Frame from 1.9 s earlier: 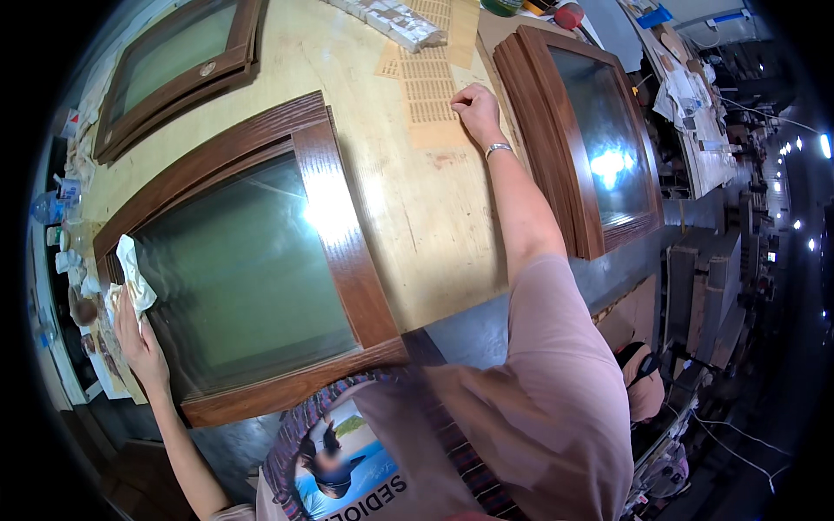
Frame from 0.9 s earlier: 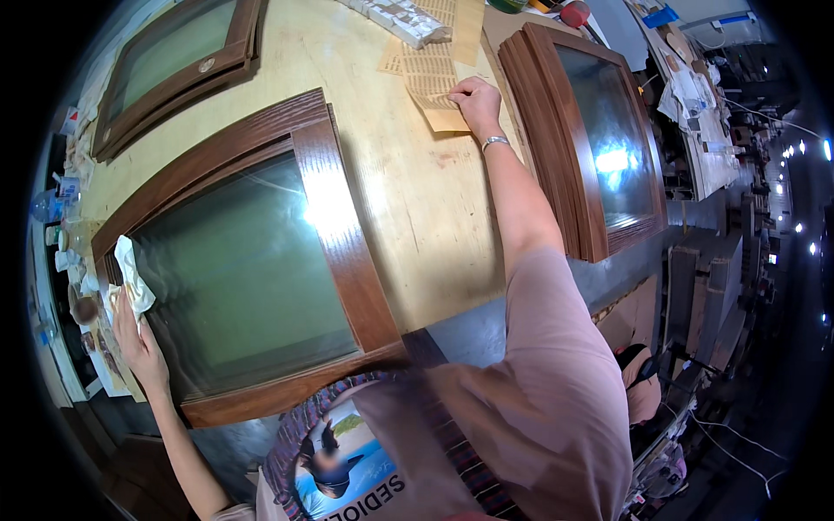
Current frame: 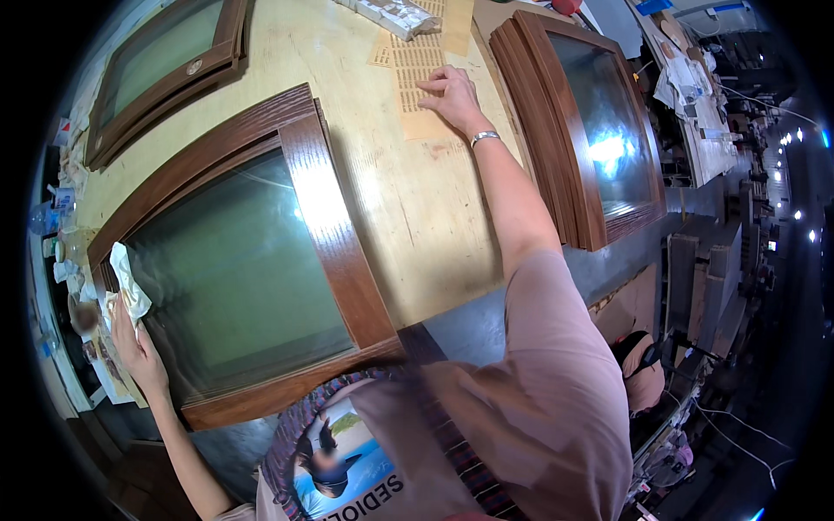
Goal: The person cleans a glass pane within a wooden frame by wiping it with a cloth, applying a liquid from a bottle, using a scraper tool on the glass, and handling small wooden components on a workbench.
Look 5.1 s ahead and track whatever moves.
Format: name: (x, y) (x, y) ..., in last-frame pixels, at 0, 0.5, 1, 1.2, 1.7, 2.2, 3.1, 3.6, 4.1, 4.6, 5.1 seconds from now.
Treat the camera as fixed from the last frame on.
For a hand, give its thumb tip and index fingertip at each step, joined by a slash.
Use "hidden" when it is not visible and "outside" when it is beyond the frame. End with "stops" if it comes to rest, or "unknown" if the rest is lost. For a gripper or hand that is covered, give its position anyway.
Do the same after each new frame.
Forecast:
right hand: (420, 104)/(419, 87) (424, 103)/(421, 85) (420, 96)/(419, 84) (420, 98)/(420, 87) (403, 93)/(402, 82) (404, 91)/(406, 83) (406, 89)/(409, 83) (410, 88)/(421, 88) (418, 96)/(415, 84) (416, 96)/(418, 93) (419, 95)/(422, 93)

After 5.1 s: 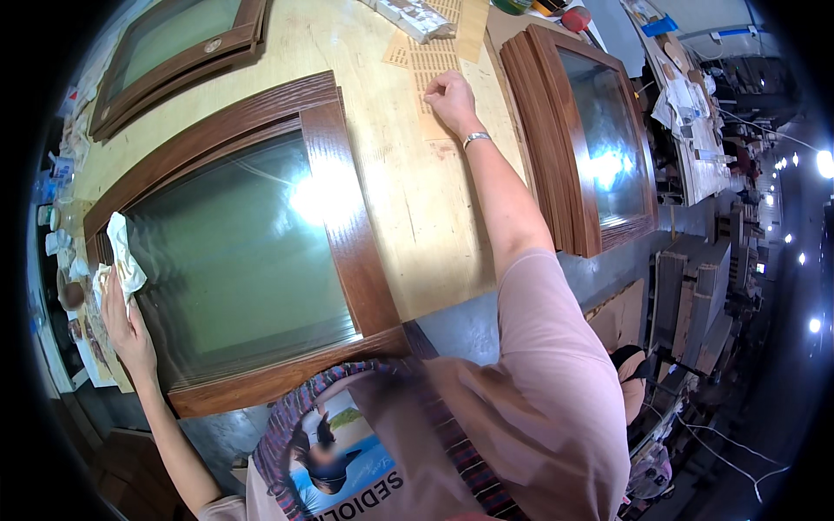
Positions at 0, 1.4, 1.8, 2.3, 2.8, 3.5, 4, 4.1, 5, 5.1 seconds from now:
white cloth rag: (123, 258) (122, 262) (122, 263) (123, 259) (122, 261) (122, 262) (117, 293) stops
tan sticker sheet: (438, 87) (438, 87) (438, 87) (438, 87) (437, 84) (463, 89) (473, 80) (471, 77) (469, 56) (467, 57)
left hand: (124, 304)/(115, 271) (124, 309)/(115, 275) (124, 308)/(115, 276) (124, 306)/(115, 274) (124, 308)/(115, 275) (128, 294)/(110, 261) (429, 108)/(412, 94) (419, 99)/(407, 90) (431, 86)/(431, 79) (427, 85)/(428, 78)
right hand: (427, 97)/(430, 95) (430, 93)/(434, 94) (431, 98)/(432, 94) (430, 101)/(429, 97) (427, 107)/(428, 94) (463, 115)/(473, 97) (434, 99)/(447, 90) (430, 107)/(430, 98) (433, 94)/(425, 86) (432, 96)/(425, 90)

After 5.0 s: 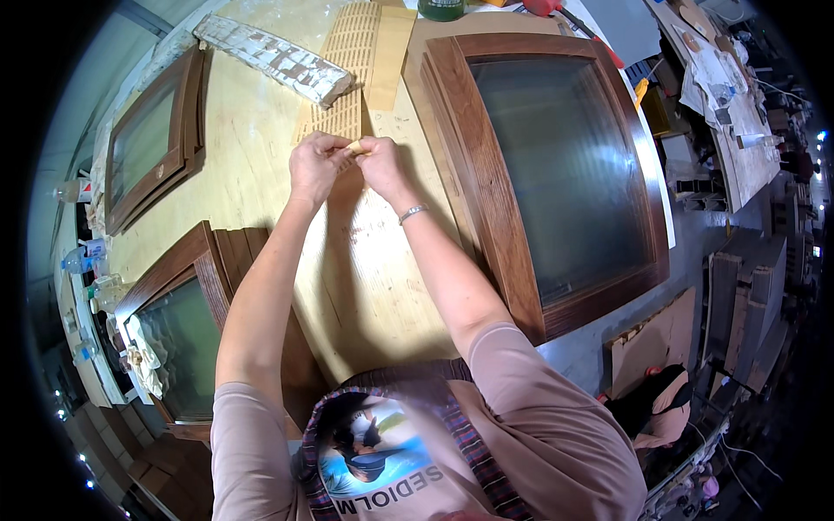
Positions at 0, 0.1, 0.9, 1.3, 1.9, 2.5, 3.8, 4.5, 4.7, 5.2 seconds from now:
white cloth rag: (143, 358) (143, 358) (143, 358) (143, 358) (143, 358) (143, 358) (143, 358) (247, 455) (251, 463) (390, 259)
wood-framed glass cabinet door: (182, 345) (182, 345) (182, 345) (182, 345) (182, 345) (182, 345) (194, 360) (200, 396) (236, 405) (558, 235)
tan sticker sheet: (339, 130) (338, 132) (347, 153) (338, 163) (344, 154) stops
left hand: (347, 153)/(346, 145) (343, 154)/(342, 146) (341, 154)/(338, 149) (307, 248)/(299, 248) (243, 410)/(235, 408) (246, 378)/(240, 376) (173, 328)/(151, 315) (228, 435)/(239, 442) (234, 433)/(238, 430) (418, 193)/(419, 196)
right hand: (357, 157)/(346, 152) (357, 160)/(347, 156) (359, 138)/(368, 158) (367, 139)/(359, 148) (411, 224)/(408, 218) (430, 297)/(427, 291) (263, 337)/(293, 305) (274, 410)/(269, 392) (378, 442)/(376, 429) (582, 329)/(592, 316)

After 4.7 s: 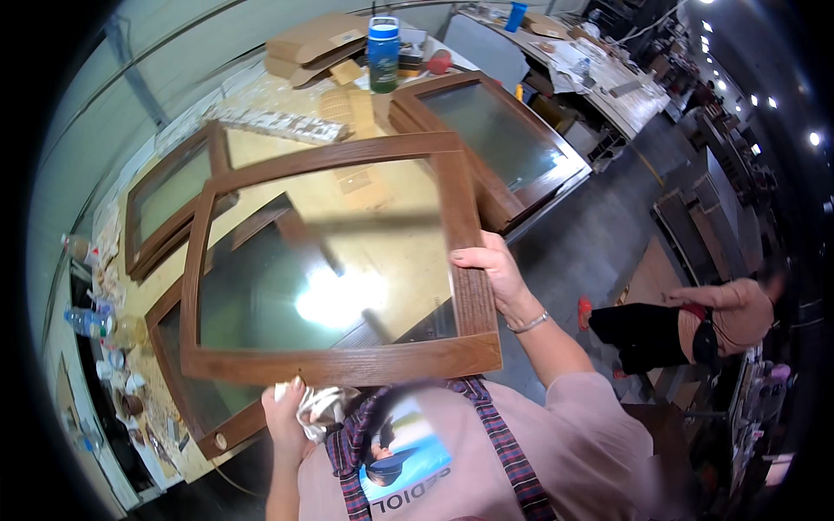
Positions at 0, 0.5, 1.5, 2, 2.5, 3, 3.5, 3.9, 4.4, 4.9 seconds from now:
white cloth rag: (319, 409) (415, 183) (466, 206) (320, 172) (297, 250) (284, 356) (287, 359) (288, 357) (287, 360) (333, 292)
wood-framed glass cabinet door: (328, 255) (493, 137) (484, 143) (497, 142) (488, 131) stops
yellow air blow gun: hidden hidden hidden hidden hidden (185, 393) (182, 386) (240, 439) (217, 441) (251, 411)
left hand: (296, 375)/(300, 377) (419, 154)/(419, 158) (485, 180)/(475, 197) (328, 164)/(327, 163) (321, 287)/(313, 255) (195, 413)/(187, 408) (187, 398)/(177, 388) (240, 447)/(220, 434) (235, 450)/(220, 448) (272, 427)/(251, 418)
right hand: (454, 253)/(448, 245) (542, 186)/(544, 181) (523, 115)/(533, 127) (523, 108)/(530, 103) (342, 271)/(316, 235) (329, 385)/(286, 367) (322, 379)/(296, 367) (324, 381)/(300, 372) (318, 382)/(296, 373) (358, 285)/(344, 271)

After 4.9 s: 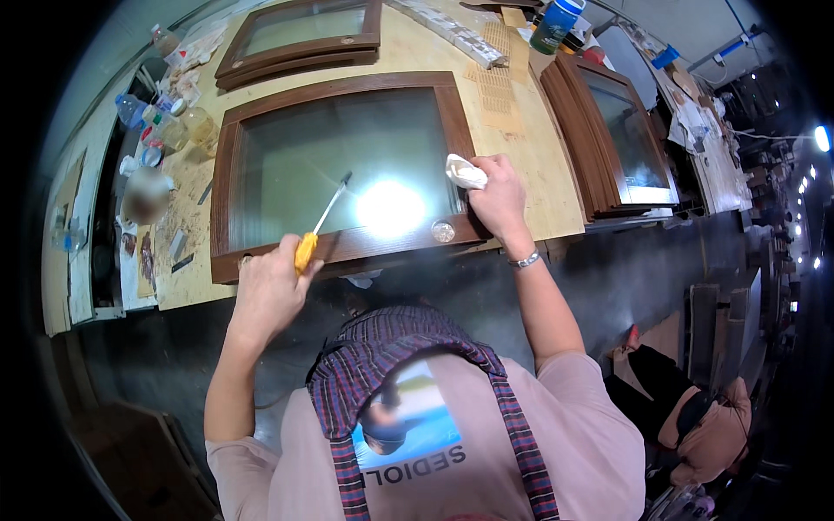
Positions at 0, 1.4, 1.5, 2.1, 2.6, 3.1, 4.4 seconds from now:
white cloth rag: (465, 172) (472, 142) (477, 142) (488, 148) (487, 148) (485, 152) (481, 152)
wood-framed glass cabinet door with hinge holes: (341, 169) (342, 173) (346, 174) (355, 175) (356, 175) (358, 182) (344, 179)
yellow air blow gun: (306, 249) (183, 230) (192, 212) (222, 227) stops
thin metal scraper blade: (206, 191) (206, 191) (206, 191) (206, 191) (213, 180) (205, 121) (243, 108)
left hand: (327, 274)/(307, 254) (195, 232)/(179, 231) (201, 219)/(184, 220) (212, 185)/(217, 180) (219, 188)/(218, 184) (221, 131)/(220, 128) (247, 116)/(248, 112)
right hand: (481, 181)/(475, 163) (462, 156)/(478, 150) (465, 156)/(481, 149) (476, 160)/(494, 152) (475, 161)/(491, 155) stops

